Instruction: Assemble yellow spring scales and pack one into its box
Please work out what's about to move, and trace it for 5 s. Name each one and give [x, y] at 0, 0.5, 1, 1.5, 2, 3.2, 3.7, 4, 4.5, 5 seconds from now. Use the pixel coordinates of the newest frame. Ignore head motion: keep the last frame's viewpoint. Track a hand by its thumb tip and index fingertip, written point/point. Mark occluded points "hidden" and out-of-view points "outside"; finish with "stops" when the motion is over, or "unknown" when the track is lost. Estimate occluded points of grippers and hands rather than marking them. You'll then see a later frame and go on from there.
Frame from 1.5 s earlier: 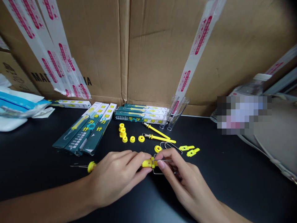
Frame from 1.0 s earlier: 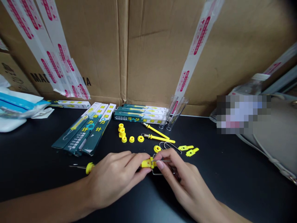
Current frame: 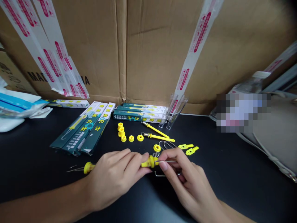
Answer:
U-shaped metal wire handle: [166, 168] [166, 168] [165, 167] [172, 152] [174, 171] [168, 159] [166, 158] [163, 166] [162, 167] [160, 182]
left hand: [149, 168]/[147, 160] [153, 173]/[150, 160] [152, 172]/[147, 163] [151, 169]/[149, 157] [149, 165]/[146, 156] [147, 162]/[144, 157] [147, 163]/[144, 157] [145, 160]/[144, 154] [152, 174]/[151, 161] [157, 181]/[148, 169]
right hand: [161, 163]/[159, 166] [159, 164]/[156, 168] [156, 161]/[155, 166] [177, 150]/[169, 169] [171, 163]/[192, 202] [171, 149]/[194, 171] [167, 150]/[178, 181] [167, 162]/[170, 192] [162, 158]/[159, 182] [158, 164]/[163, 197]

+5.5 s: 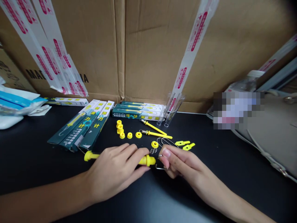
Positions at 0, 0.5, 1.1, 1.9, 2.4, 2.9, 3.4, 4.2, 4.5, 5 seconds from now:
yellow spring scale with clear tube and hook: [120, 159] [121, 161] [120, 158] [122, 156] [124, 155] [124, 154] [124, 155] [122, 159] stops
U-shaped metal wire handle: [164, 162] [163, 167] [158, 160] [163, 150] [158, 157] [159, 157] [158, 158] [159, 160] stops
left hand: [150, 165]/[146, 154] [148, 164]/[145, 159] [142, 150]/[138, 166] [142, 152]/[147, 153] [142, 151]/[143, 154] [145, 151]/[145, 151] [143, 151]/[144, 152] [148, 160]/[142, 161] [149, 159]/[141, 162] [148, 161]/[142, 165]
right hand: [162, 150]/[165, 170] [157, 156]/[164, 176] [153, 150]/[157, 167] [160, 145]/[166, 160] [150, 145]/[160, 159] [151, 143]/[160, 157] [151, 148]/[158, 165] [152, 150]/[154, 165] [153, 152]/[156, 165] [154, 154]/[156, 166]

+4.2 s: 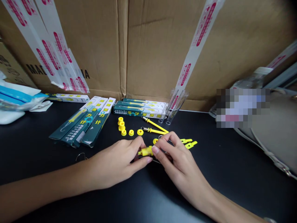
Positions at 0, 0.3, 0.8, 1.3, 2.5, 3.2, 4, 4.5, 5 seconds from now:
left hand: [149, 157]/[143, 158] [150, 156]/[143, 159] [150, 158]/[144, 161] [148, 166]/[143, 162] [151, 161]/[142, 156] [152, 162]/[142, 157] [153, 160]/[142, 158] [151, 163]/[142, 157] [152, 161]/[142, 159]
right hand: [154, 147]/[156, 162] [154, 149]/[158, 162] [156, 151]/[158, 163] [157, 153]/[158, 163] [154, 153]/[157, 160] [154, 147]/[159, 156] [153, 147]/[158, 154] [153, 147]/[157, 155] [153, 149]/[156, 157]

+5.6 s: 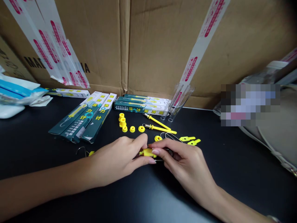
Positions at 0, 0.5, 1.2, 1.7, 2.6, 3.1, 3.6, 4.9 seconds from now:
yellow spring scale with clear tube and hook: [123, 154] [123, 154] [124, 155] [125, 156] [126, 160] [129, 160] [131, 165] [127, 160]
U-shaped metal wire handle: [162, 155] [163, 155] [163, 156] [164, 159] [166, 163] [166, 164] [169, 164] [167, 161]
left hand: [153, 159]/[143, 156] [153, 159]/[144, 155] [152, 160]/[142, 157] [151, 163]/[141, 158] [155, 167]/[143, 170] [157, 168]/[146, 167] [159, 164]/[148, 184] [156, 165]/[149, 166]
right hand: [154, 148]/[149, 152] [155, 147]/[151, 147] [160, 147]/[152, 154] [159, 148]/[150, 151] [163, 151]/[158, 166] [165, 150]/[158, 164] [170, 152]/[158, 160] [173, 159]/[155, 153]

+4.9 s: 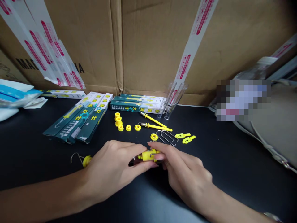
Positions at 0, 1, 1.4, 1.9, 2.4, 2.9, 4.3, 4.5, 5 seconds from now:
yellow spring scale with clear tube and hook: [123, 159] [123, 159] [125, 156] [124, 153] [122, 151] [123, 152] [125, 151] stops
U-shaped metal wire handle: [161, 157] [159, 156] [158, 155] [157, 151] [158, 150] [158, 149] [157, 146] [157, 146] [157, 142]
left hand: [151, 163]/[145, 164] [153, 161]/[142, 162] [150, 166]/[146, 152] [148, 159]/[141, 151] [152, 159]/[143, 152] [150, 161]/[142, 151] [156, 157]/[146, 144] [155, 158]/[148, 144] [154, 156]/[146, 141]
right hand: [167, 156]/[149, 150] [161, 149]/[151, 158] [153, 141]/[153, 152] [151, 150]/[152, 144] [150, 150]/[150, 147] [148, 153]/[148, 146] [147, 144]/[152, 148] [146, 147]/[152, 151] [147, 142]/[143, 137]

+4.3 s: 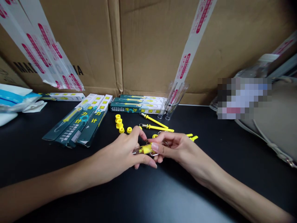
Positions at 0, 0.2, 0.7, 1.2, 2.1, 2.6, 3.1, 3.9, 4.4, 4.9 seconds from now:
yellow spring scale with clear tube and hook: [126, 154] [127, 154] [128, 154] [123, 161] [122, 160] [122, 159] [122, 161] [137, 142] stops
U-shaped metal wire handle: [159, 149] [160, 149] [160, 145] [161, 153] [158, 151] [157, 151] [159, 152] [171, 149] stops
left hand: [158, 160]/[147, 146] [158, 161]/[150, 146] [157, 159]/[147, 143] [148, 163]/[142, 151] [144, 157]/[141, 145] [141, 157]/[142, 147] [138, 159]/[142, 152] [143, 151]/[135, 143] [147, 145]/[136, 142] [148, 145]/[137, 144]
right hand: [150, 148]/[154, 151] [149, 151]/[155, 154] [149, 145]/[145, 139] [154, 158]/[147, 150] [150, 163]/[144, 146] [153, 154]/[145, 151] [150, 158]/[144, 147] [168, 143]/[159, 136] [170, 141]/[158, 136] [171, 140]/[161, 140]

